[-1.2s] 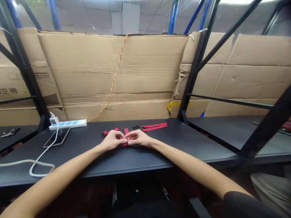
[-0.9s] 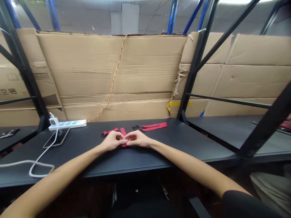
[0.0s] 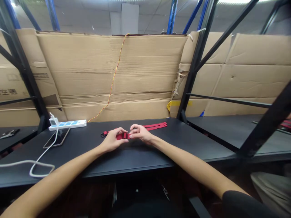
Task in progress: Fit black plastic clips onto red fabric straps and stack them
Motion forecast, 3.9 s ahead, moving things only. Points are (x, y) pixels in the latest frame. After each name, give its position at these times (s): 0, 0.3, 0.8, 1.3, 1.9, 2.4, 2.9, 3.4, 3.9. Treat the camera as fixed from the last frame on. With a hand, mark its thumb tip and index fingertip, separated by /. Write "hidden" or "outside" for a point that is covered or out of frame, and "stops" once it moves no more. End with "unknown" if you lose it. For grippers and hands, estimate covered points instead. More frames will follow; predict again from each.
red fabric strap: (123, 136) (122, 137) (133, 143) (128, 147) (125, 147) (126, 139) (130, 134) (127, 138) (130, 141)
black plastic slider clip: (127, 136) (127, 137) (140, 142) (137, 147) hidden hidden hidden hidden hidden
black plastic hook clip: hidden hidden (136, 134) hidden hidden (118, 137) (122, 133) (124, 138) (122, 141)
left hand: (129, 141)/(127, 134) (129, 143)/(128, 135) (128, 143)/(128, 143) (124, 140)/(128, 138) (122, 139)/(125, 140) (121, 139)/(125, 140) (125, 136)/(123, 132) (127, 139)/(129, 134) (117, 131)/(117, 131)
right hand: (131, 138)/(131, 130) (131, 139)/(131, 132) (138, 133)/(140, 134) (129, 142)/(128, 140) (128, 150)/(127, 145) (129, 141)/(126, 140) (129, 132)/(131, 136) (128, 137)/(131, 141) (136, 143)/(134, 138)

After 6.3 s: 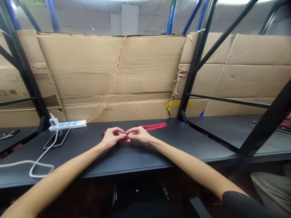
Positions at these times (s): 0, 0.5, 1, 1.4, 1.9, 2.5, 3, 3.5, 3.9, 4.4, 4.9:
red fabric strap: (126, 137) (123, 137) (128, 133) (122, 137) (115, 133) (111, 133) stops
red fabric strap: (156, 128) (156, 128) (156, 128) (160, 127) (144, 134) (135, 139) (131, 143) (125, 142) (128, 133) (128, 137) (129, 137)
black plastic hook clip: hidden hidden (118, 136) (114, 136) (110, 136) (104, 136) stops
black plastic slider clip: hidden hidden hidden hidden hidden hidden (139, 134) (139, 135) (133, 131) (131, 133) (131, 135)
left hand: (127, 135)/(124, 134) (129, 139)/(128, 132) (123, 138)/(123, 135) (119, 142)/(119, 139) (111, 137)/(112, 137) (132, 146)/(130, 146) (130, 145)/(130, 145) (129, 141)/(132, 142) (128, 132)/(126, 140) (131, 135)/(130, 139) (131, 134)/(131, 133)
right hand: (128, 137)/(125, 134) (129, 138)/(127, 133) (133, 131)/(138, 128) (144, 130)/(143, 129) (143, 134)/(144, 136) (140, 133)/(141, 133) (141, 139)/(138, 134) (140, 140)/(137, 136) (135, 134)/(132, 130) (133, 135)/(129, 131) (133, 137)/(129, 133)

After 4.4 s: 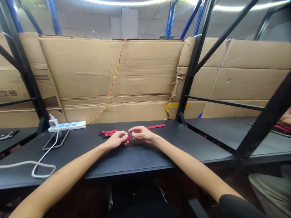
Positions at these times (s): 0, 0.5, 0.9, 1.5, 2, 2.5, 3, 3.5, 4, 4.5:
red fabric strap: (127, 138) (128, 138) (129, 136) (127, 136) (126, 136) (126, 134) (126, 136) (125, 133) (125, 133) (131, 132)
black plastic slider clip: (130, 134) (130, 136) (129, 136) (128, 135) (127, 135) (127, 134) (127, 133) (128, 133) (128, 132) (134, 130)
left hand: (130, 136)/(129, 140) (130, 135)/(130, 134) (131, 137)/(130, 136) (128, 134)/(127, 136) (128, 133)/(126, 133) (128, 131)/(126, 132) (129, 134)/(127, 134) (131, 138)/(128, 132) stops
right hand: (133, 136)/(129, 132) (132, 138)/(128, 134) (131, 138)/(129, 135) (130, 138)/(125, 135) (127, 142)/(124, 135) (128, 138)/(124, 132) (129, 139)/(124, 134) (132, 134)/(132, 128) (132, 134)/(132, 128) (138, 128)/(136, 125)

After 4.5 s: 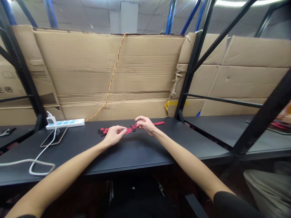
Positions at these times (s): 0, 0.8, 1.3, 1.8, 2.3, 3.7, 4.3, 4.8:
red fabric strap: (130, 130) (122, 143) (124, 142) (127, 131) (127, 138) (129, 133) stops
black plastic slider clip: (133, 127) hidden hidden hidden hidden (133, 130) (132, 132) (130, 132)
left hand: (127, 132)/(128, 130) (125, 137)/(126, 138) (125, 137)/(125, 132) (127, 133)/(122, 134) (130, 136)/(125, 136) (126, 138)/(127, 137) (128, 132)/(127, 136) (128, 134)/(127, 135)
right hand: (137, 126)/(135, 122) (128, 141)/(128, 142) (127, 143)/(128, 140) (128, 133)/(130, 135) (127, 138)/(127, 140) (133, 137)/(130, 131) (129, 139)/(127, 132) (128, 137)/(125, 133)

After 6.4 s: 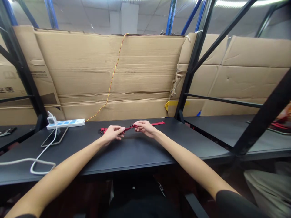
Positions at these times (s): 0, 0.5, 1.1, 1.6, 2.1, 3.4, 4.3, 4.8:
red fabric strap: (128, 128) (122, 133) (113, 132) stops
red fabric strap: (157, 124) (156, 124) (133, 134) (127, 140) (125, 139) (102, 153) (106, 151) (125, 137)
black plastic slider clip: hidden (135, 126) (135, 126) (135, 130) (134, 133) (130, 138) (130, 134) (129, 133)
left hand: (126, 128)/(127, 131) (117, 136)/(118, 138) (129, 142)/(127, 143) (129, 142)/(123, 143) (125, 138)/(128, 140) (131, 141)/(130, 146) (130, 135)/(131, 135) (128, 131)/(129, 131)
right hand: (135, 125)/(133, 126) (145, 129)/(144, 131) (139, 129)/(135, 126) (137, 132)/(134, 132) (135, 136)/(132, 133) (132, 138)/(129, 135) (130, 135)/(128, 132) (129, 133)/(128, 133)

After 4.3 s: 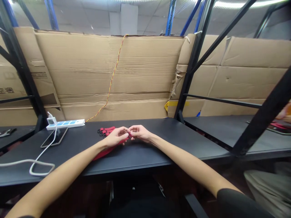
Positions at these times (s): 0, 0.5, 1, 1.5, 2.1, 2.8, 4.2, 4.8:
red fabric strap: (105, 152) (124, 138) (126, 136) (124, 132) (123, 133) (125, 133) (124, 145) (127, 142)
black plastic hook clip: (131, 128) (131, 128) (131, 128) hidden hidden hidden (124, 134) (124, 137)
left hand: (130, 136)/(131, 135) (128, 132)/(129, 132) (127, 134)/(126, 136) (131, 137)/(129, 129) (129, 137)/(129, 131) (128, 136)/(129, 132) (125, 137)/(127, 134) (125, 139)/(126, 138)
right hand: (130, 135)/(128, 133) (129, 134)/(127, 133) (128, 136)/(125, 133) (130, 134)/(128, 130) (130, 134)/(130, 130) (130, 135)/(129, 132) (129, 141)/(125, 138) (129, 145)/(129, 141)

